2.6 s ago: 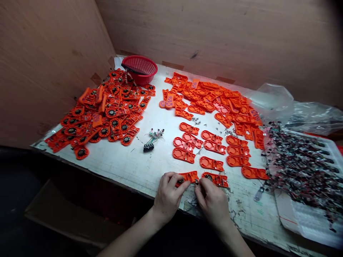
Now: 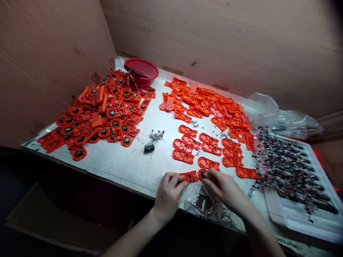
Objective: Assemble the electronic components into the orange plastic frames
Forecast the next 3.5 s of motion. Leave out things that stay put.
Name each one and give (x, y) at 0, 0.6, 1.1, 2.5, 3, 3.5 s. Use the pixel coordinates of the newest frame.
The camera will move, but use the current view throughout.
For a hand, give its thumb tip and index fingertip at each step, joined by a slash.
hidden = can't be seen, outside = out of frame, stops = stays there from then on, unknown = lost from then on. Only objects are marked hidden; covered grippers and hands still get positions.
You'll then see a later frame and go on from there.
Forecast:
right hand: (202, 180)/(206, 184) (196, 179)/(197, 180) (197, 180)/(198, 186) (195, 180)/(199, 186) (195, 180)/(197, 184) (195, 178)/(196, 184)

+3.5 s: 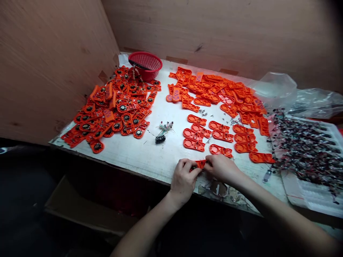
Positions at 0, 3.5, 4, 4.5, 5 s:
orange plastic frame: (199, 165) (200, 158) (172, 138) hidden hidden
bunch of wired black electronic components: (162, 134) (162, 134) (162, 134) (169, 133) (226, 168)
left hand: (198, 171)/(204, 169) (202, 170)/(194, 154) (171, 142)/(165, 133) (173, 139)/(173, 133) (231, 178)/(225, 175)

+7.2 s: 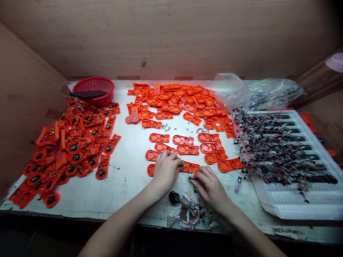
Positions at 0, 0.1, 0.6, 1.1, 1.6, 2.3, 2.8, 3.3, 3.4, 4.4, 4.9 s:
left hand: (184, 167)/(184, 167) (184, 165)/(184, 167) (186, 173)/(188, 172) (188, 170)/(186, 171) (188, 170)/(187, 172) (189, 169)/(193, 160) (189, 169)/(191, 161) stops
right hand: (194, 179)/(191, 181) (195, 179)/(191, 181) (197, 177)/(202, 181) (199, 172)/(200, 171) (198, 167)/(194, 166) (193, 171)/(195, 166) (197, 164)/(197, 167) (196, 162)/(199, 166) (196, 163)/(196, 164) (195, 164)/(199, 170) (195, 166)/(199, 170)

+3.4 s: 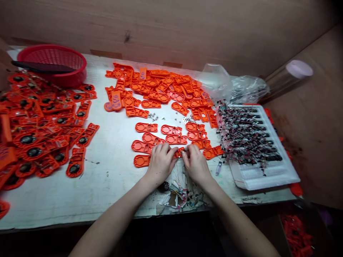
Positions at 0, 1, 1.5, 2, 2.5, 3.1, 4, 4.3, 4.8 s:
orange plastic frame: (175, 153) (177, 155) (176, 155) (175, 156) (177, 153) (159, 147) (98, 151) stops
orange plastic frame: (143, 161) (143, 161) (143, 161) (143, 161) (143, 161) (143, 161) (143, 161) (143, 161) (162, 159)
bunch of wired black electronic components: (170, 189) (170, 189) (170, 189) (170, 189) (170, 189) (170, 189) (172, 185) (171, 186) (174, 184)
wired black disc component: hidden hidden hidden hidden hidden hidden hidden (186, 176) (161, 160)
left hand: (177, 158)/(178, 148) (178, 159)/(178, 149) (177, 160)/(178, 151) (178, 158)/(178, 150) (177, 159)/(178, 149) (152, 149)/(152, 139) (177, 195)/(178, 175) (176, 192)/(175, 181) (161, 165)/(164, 155)
right hand: (185, 152)/(184, 153) (183, 153)/(187, 158) (184, 155)/(188, 159) (182, 156)/(184, 159) (179, 156)/(188, 154) (191, 150)/(197, 152) (179, 185)/(177, 182) (185, 180)/(183, 172) (166, 161)/(164, 161)

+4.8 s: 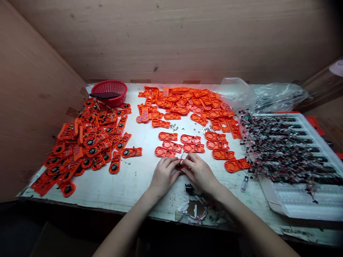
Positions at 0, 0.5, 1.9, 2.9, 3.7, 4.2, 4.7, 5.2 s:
orange plastic frame: (181, 164) (188, 164) (189, 166) stops
left hand: (180, 170)/(182, 161) (183, 165)/(184, 165) (191, 166)/(195, 162) (193, 169)/(193, 167) (192, 172)/(192, 171) stops
right hand: (185, 166)/(182, 167) (202, 177)/(206, 179) (205, 162)/(205, 167) (203, 170)/(203, 174) (202, 171)/(203, 176) (200, 166)/(202, 172) stops

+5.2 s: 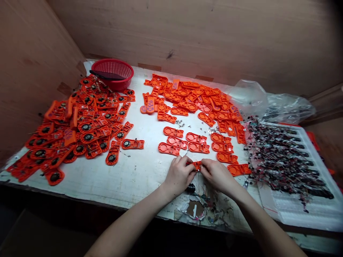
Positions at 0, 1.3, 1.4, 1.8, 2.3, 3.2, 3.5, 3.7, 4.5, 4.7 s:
orange plastic frame: (169, 149) (169, 149) (169, 149) (169, 149) (169, 149) (170, 147) (190, 159) stops
bunch of wired black electronic components: (194, 191) (194, 191) (194, 191) (194, 191) (194, 191) (193, 187) (195, 176) (198, 179) (203, 191) (206, 196)
left hand: (195, 172)/(196, 171) (195, 171)/(196, 171) (195, 171)/(196, 171) (196, 172)/(196, 172) (196, 170)/(195, 168) (165, 153)/(168, 147) (196, 172)/(195, 160) (204, 191)/(203, 177) (213, 194)/(202, 182) (222, 200)/(209, 184)
right hand: (202, 167)/(204, 172) (202, 166)/(209, 173) (202, 166)/(209, 173) (201, 168)/(206, 174) (197, 170)/(207, 165) (195, 194)/(194, 185) (195, 183)/(197, 175) (202, 186)/(203, 179) (229, 196)/(228, 187) (225, 197)/(225, 189)

